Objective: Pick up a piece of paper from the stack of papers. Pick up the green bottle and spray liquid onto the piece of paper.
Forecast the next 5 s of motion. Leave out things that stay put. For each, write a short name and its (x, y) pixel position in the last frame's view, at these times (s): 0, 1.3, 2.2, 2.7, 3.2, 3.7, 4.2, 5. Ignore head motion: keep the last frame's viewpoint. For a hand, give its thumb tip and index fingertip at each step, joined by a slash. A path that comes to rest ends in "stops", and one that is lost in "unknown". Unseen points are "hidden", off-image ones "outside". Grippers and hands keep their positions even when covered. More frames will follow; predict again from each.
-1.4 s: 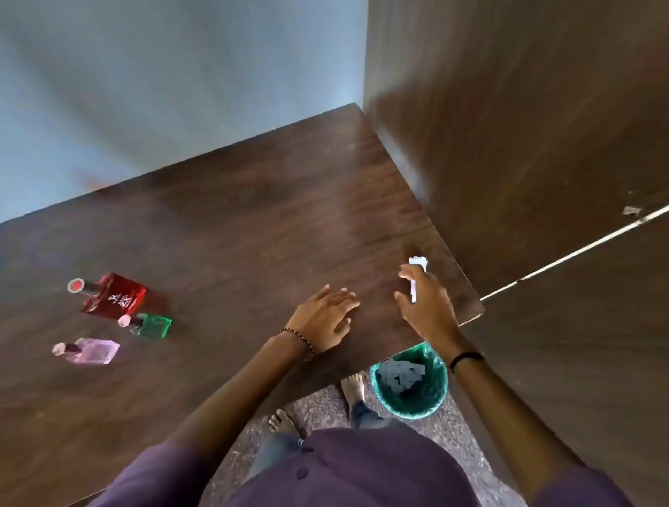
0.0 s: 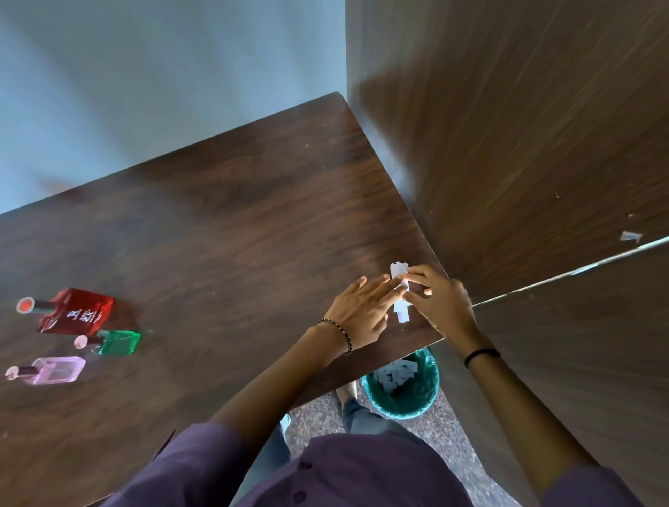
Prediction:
green glass perfume bottle: (118, 343) (118, 343) (118, 343) (118, 343) (118, 343) (124, 330) (223, 330) (231, 331)
pink metallic bottle cap: (87, 341) (87, 341) (87, 341) (87, 341) (87, 341) (96, 327) (179, 315) (194, 331)
small white paper strip: hidden (402, 286) (390, 273) (258, 297) (154, 340) (159, 366) (180, 350) (185, 333)
left hand: (384, 312)/(402, 280) (385, 309)/(398, 286) (363, 295)/(375, 278) (261, 298)/(266, 297) (159, 334)/(157, 332) (153, 358)/(159, 357) (179, 350)/(181, 339) (194, 310)/(211, 319)
right hand: (401, 294)/(408, 273) (405, 280)/(409, 282) (397, 276)/(398, 279) (270, 310)/(263, 304) (144, 326)/(134, 320) (106, 352)/(108, 335) (193, 340)/(200, 336) (199, 347)/(206, 341)

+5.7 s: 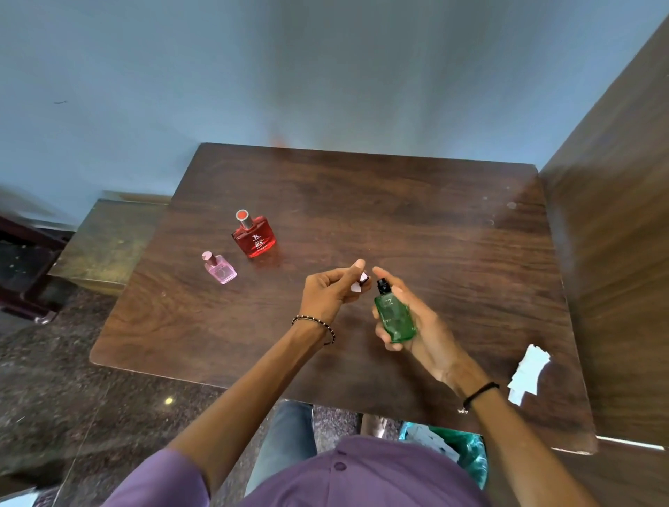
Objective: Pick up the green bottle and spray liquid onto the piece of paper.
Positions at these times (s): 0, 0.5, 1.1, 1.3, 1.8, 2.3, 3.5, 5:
green glass perfume bottle: (394, 315) (398, 302) (405, 296) (404, 296) (389, 299) (384, 298) (391, 298) (399, 302)
pink metallic bottle cap: (363, 279) (369, 268) (376, 269) (373, 271) (369, 271) (371, 268) stops
small white paper strip: (356, 286) (366, 277) (378, 281) (375, 282) (374, 282) (375, 282) (377, 282) (381, 284)
left hand: (363, 263)/(367, 280) (368, 255)/(376, 270) (373, 257)/(380, 269) (373, 259)/(376, 272) (368, 260)/(374, 274) (371, 255)/(376, 268) stops
right hand: (391, 288)/(372, 270) (378, 287)/(382, 272) (381, 285)/(392, 266) (382, 288)/(390, 267) (375, 295)/(378, 273) (373, 295)/(379, 280) (374, 294)/(379, 273) (369, 298)/(386, 272)

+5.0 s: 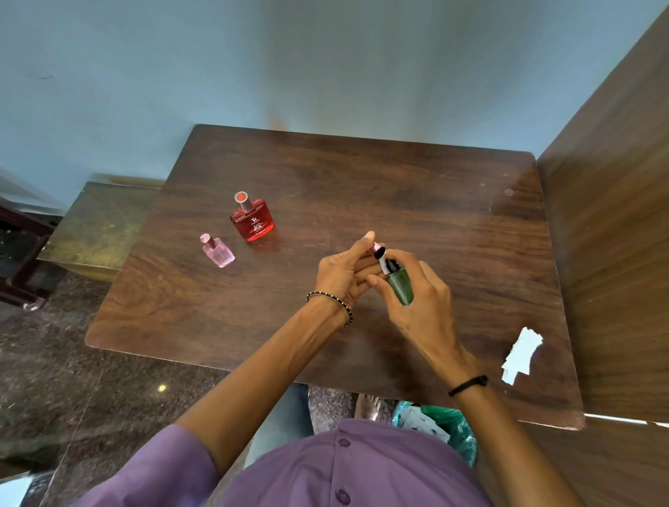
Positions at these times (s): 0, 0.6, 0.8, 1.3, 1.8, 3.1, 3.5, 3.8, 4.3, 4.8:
green glass perfume bottle: (400, 284) (407, 282) (409, 284) (418, 281) (438, 293) (422, 278) (425, 280) (424, 282) (422, 277) (439, 280)
pink metallic bottle cap: (377, 250) (387, 248) (392, 250) (398, 251) stops
small white paper strip: (384, 266) (392, 264) (397, 266) (405, 266) (409, 261) (407, 259) (408, 260) (407, 265) (406, 260) (413, 256)
left hand: (378, 236)/(383, 249) (386, 235)/(391, 249) (392, 237)/(396, 251) (400, 239)/(404, 251) (398, 240)/(404, 253) (402, 234)/(409, 246) stops
right hand: (371, 280)/(388, 254) (381, 275)/(395, 254) (382, 275)/(397, 256) (393, 269)/(409, 258) (415, 277)/(430, 250) (397, 275)/(406, 246) (401, 274)/(412, 250) (401, 276)/(412, 256) (396, 273)/(410, 252) (410, 271)/(429, 250)

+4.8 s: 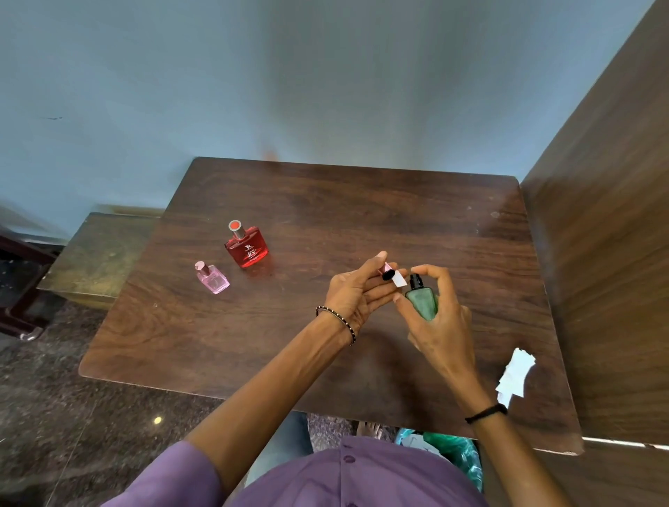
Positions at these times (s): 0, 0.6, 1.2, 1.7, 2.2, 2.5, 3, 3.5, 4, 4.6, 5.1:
green glass perfume bottle: (422, 302) (410, 303) (419, 302) (433, 296) (430, 300) (440, 298) (426, 302) (433, 300) (434, 297) (425, 305) (449, 304)
pink metallic bottle cap: (387, 272) (392, 272) (399, 273) (405, 272) (399, 267) (403, 269) (402, 269) (411, 268) (410, 267) (405, 271) (408, 272)
small white paper strip: (398, 279) (398, 287) (406, 286) (415, 280) (412, 278) (417, 277) hidden hidden hidden (410, 287) (421, 283)
left hand: (388, 258)/(396, 270) (394, 260)/(402, 273) (401, 261)/(407, 273) (405, 257)/(414, 269) (398, 253)/(412, 263) (403, 255)/(416, 264) (402, 255)/(414, 266) (413, 254)/(425, 265) (412, 253)/(421, 267) (408, 256)/(416, 270) (409, 259)/(419, 270)
right hand: (395, 295)/(412, 274) (387, 299)/(398, 273) (396, 296)/(408, 274) (410, 293)/(432, 264) (409, 298)/(434, 267) (417, 297)/(444, 265) (404, 295)/(413, 263) (409, 291)/(419, 271) (412, 287)/(420, 271) (403, 296)/(411, 276) (423, 298)/(444, 270)

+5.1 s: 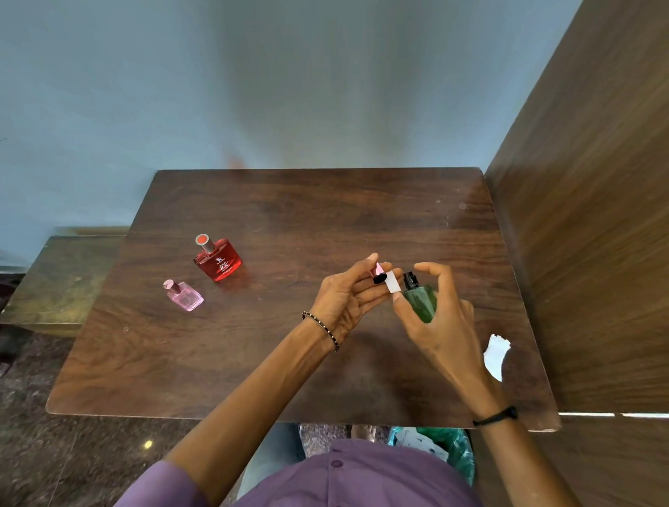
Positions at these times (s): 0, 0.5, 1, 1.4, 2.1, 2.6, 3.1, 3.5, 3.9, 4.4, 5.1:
green glass perfume bottle: (420, 301) (402, 318) (399, 309) (412, 305) (408, 299) (404, 301) (406, 297) (409, 297) (424, 296) (413, 310) (398, 311)
small white paper strip: (392, 282) (383, 293) (384, 295) (382, 270) (386, 282) (389, 284) (391, 280) (392, 282) (388, 278) (389, 283) (364, 273)
left hand: (378, 259)/(390, 270) (378, 264)/(391, 274) (379, 262)/(393, 278) (372, 246)/(387, 258) (378, 257)/(391, 267) (384, 256)/(398, 267) (386, 251)/(399, 262) (387, 250)/(401, 263) (377, 255)/(390, 267) (378, 253)/(393, 266) (385, 265)/(397, 279)
right hand: (395, 297)/(413, 267) (395, 289)/(400, 277) (378, 305)/(400, 271) (401, 285)/(413, 258) (386, 287)/(388, 265) (382, 296)/(388, 267) (385, 289)/(389, 264) (386, 289)/(391, 265) (402, 290)/(419, 261) (399, 295)/(405, 266) (396, 280)/(397, 263)

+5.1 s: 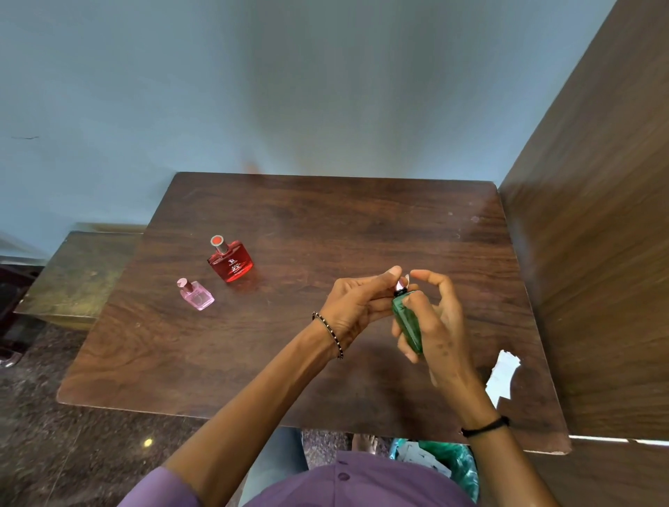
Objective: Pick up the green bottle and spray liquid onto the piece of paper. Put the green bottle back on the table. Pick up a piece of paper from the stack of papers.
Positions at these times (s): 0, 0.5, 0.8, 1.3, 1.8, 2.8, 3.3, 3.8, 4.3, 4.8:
green glass perfume bottle: (408, 320) (383, 301) (369, 280) (351, 241) (320, 208) (315, 214) stops
pink metallic bottle cap: (401, 283) (374, 270) (354, 249) (343, 214) (326, 189) (313, 198) stops
small white paper strip: (374, 281) (359, 274) (350, 271) (321, 241) (315, 234) stops
left hand: (396, 274)/(407, 288) (373, 258)/(382, 274) (348, 266)/(354, 256) (320, 245)/(318, 239) (313, 235)/(309, 235) (303, 234)/(306, 240) (338, 279)/(339, 283) (408, 338)/(412, 332) (440, 367)/(445, 358) (448, 366)/(453, 360)
right hand: (407, 289)/(408, 272) (381, 278)/(376, 269) (365, 261)/(360, 254) (344, 229)/(340, 231) (316, 205)/(320, 199) (334, 235)/(333, 215) (357, 290)/(355, 271) (432, 348)/(435, 334) (484, 392)/(497, 363) (485, 382)/(497, 361)

